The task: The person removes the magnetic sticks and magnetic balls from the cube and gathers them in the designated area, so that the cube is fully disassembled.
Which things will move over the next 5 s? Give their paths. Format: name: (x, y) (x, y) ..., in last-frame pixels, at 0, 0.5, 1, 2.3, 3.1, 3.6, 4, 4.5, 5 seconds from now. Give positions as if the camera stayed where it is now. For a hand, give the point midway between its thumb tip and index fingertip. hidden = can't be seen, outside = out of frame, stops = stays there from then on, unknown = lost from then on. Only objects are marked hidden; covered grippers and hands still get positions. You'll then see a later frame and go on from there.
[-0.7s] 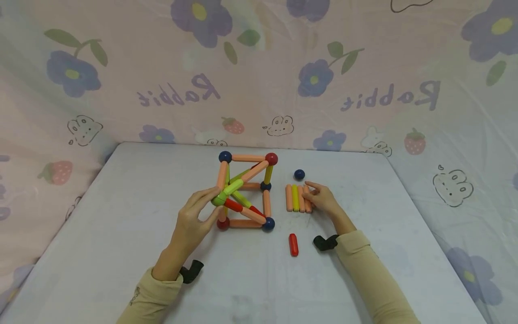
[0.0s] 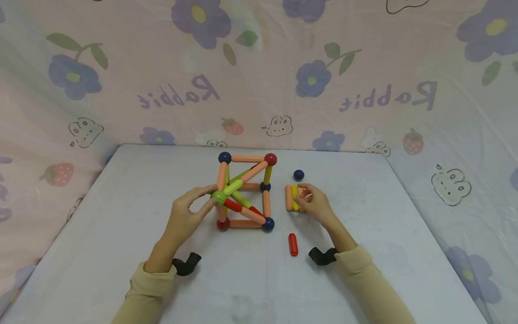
magnetic stick-and-ball cube frame: (245, 192) (245, 192) (245, 191) (242, 192) (236, 193) (234, 196) (235, 196) stops
green magnetic ball: (219, 197) (218, 198) (218, 198) (219, 207) (232, 213) (246, 212) (256, 207) (265, 202) (265, 203)
long peach magnetic stick: (222, 176) (222, 176) (222, 176) (218, 184) (219, 193) (224, 198) (231, 200) (238, 199) (239, 200)
short lime magnetic stick: (233, 187) (233, 187) (233, 187) (233, 191) (237, 194) (242, 195) (247, 192) (252, 189) (252, 189)
left hand: (218, 196) (212, 173) (219, 156) (216, 161) (206, 174) (203, 187) (205, 195) (211, 200) (212, 200)
right hand: (299, 193) (265, 201) (232, 205) (220, 210) (233, 216) (244, 215) (255, 209) (261, 202) (262, 202)

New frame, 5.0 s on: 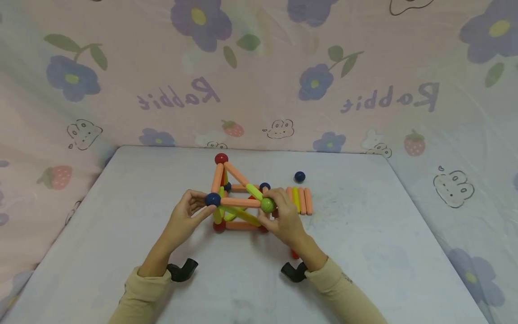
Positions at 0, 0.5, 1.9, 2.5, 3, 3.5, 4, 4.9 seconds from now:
green magnetic ball: (267, 205) (269, 205) (269, 207) (270, 207) (269, 208) (268, 208) (270, 208) (297, 198)
right hand: (264, 205) (264, 203) (264, 203) (265, 202) (264, 204) (262, 206) (263, 207) (288, 200)

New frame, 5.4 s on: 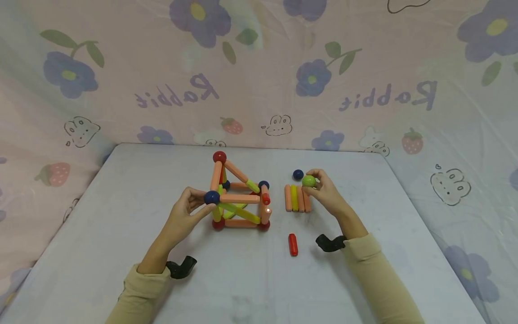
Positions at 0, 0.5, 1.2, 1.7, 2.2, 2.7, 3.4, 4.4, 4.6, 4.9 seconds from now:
long peach magnetic stick: (240, 199) (240, 199) (240, 199) (240, 199) (240, 199) (240, 199) (236, 199) (290, 197) (304, 197) (313, 198)
right hand: (308, 182) (314, 175) (312, 175) (313, 174) (306, 172) (261, 187) (226, 203) (286, 193) (300, 192) (314, 190)

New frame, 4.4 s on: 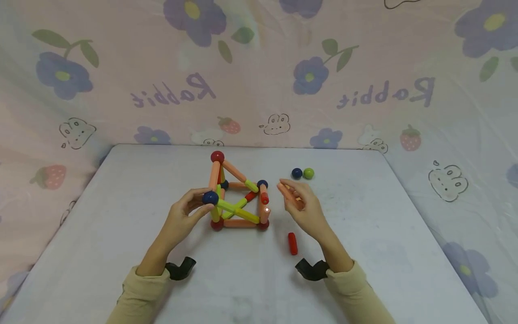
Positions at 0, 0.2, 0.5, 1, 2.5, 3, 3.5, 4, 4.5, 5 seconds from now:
long peach magnetic stick: (289, 196) (302, 196) (312, 196) stops
long peach magnetic stick: (265, 214) (265, 214) (265, 214) (265, 214) (265, 214) (270, 212) (291, 201) (317, 192) (318, 197) (317, 197)
right hand: (284, 192) (299, 191) (313, 189) (315, 190) (264, 221) (268, 218) (290, 204) (320, 193) stops

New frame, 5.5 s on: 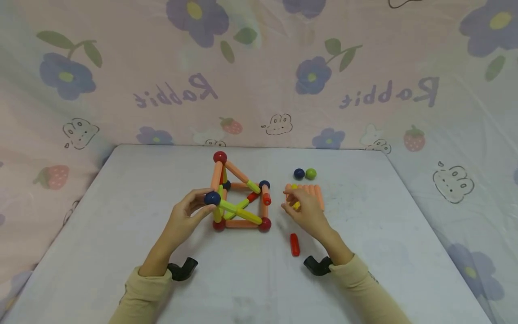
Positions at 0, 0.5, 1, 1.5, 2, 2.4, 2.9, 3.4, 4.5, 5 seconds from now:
short red magnetic stick: (267, 199) (267, 199) (271, 194) (280, 206) (298, 225) (306, 238) (303, 244) (304, 248) stops
right hand: (285, 201) (267, 200) (268, 198) (278, 211) (300, 222) (307, 236) (302, 243) (301, 228) (266, 188) (272, 188)

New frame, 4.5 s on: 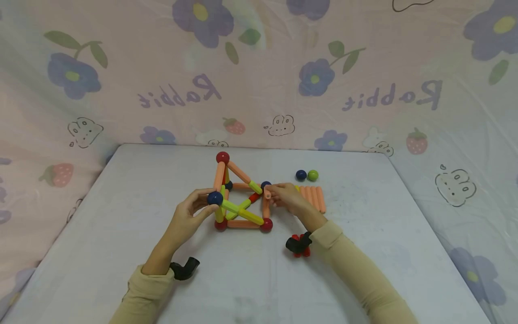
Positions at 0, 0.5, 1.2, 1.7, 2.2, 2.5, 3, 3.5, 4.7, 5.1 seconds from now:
long peach magnetic stick: (268, 193) (277, 196) (286, 194) stops
short lime magnetic stick: (256, 187) (256, 187) (256, 187) (256, 187) (256, 187) (256, 187) (255, 187) (256, 189) (307, 232) (314, 243)
right hand: (269, 189) (274, 189) (286, 187) (287, 189) (278, 186) (263, 186) (252, 185) (255, 188) (306, 228) (313, 240)

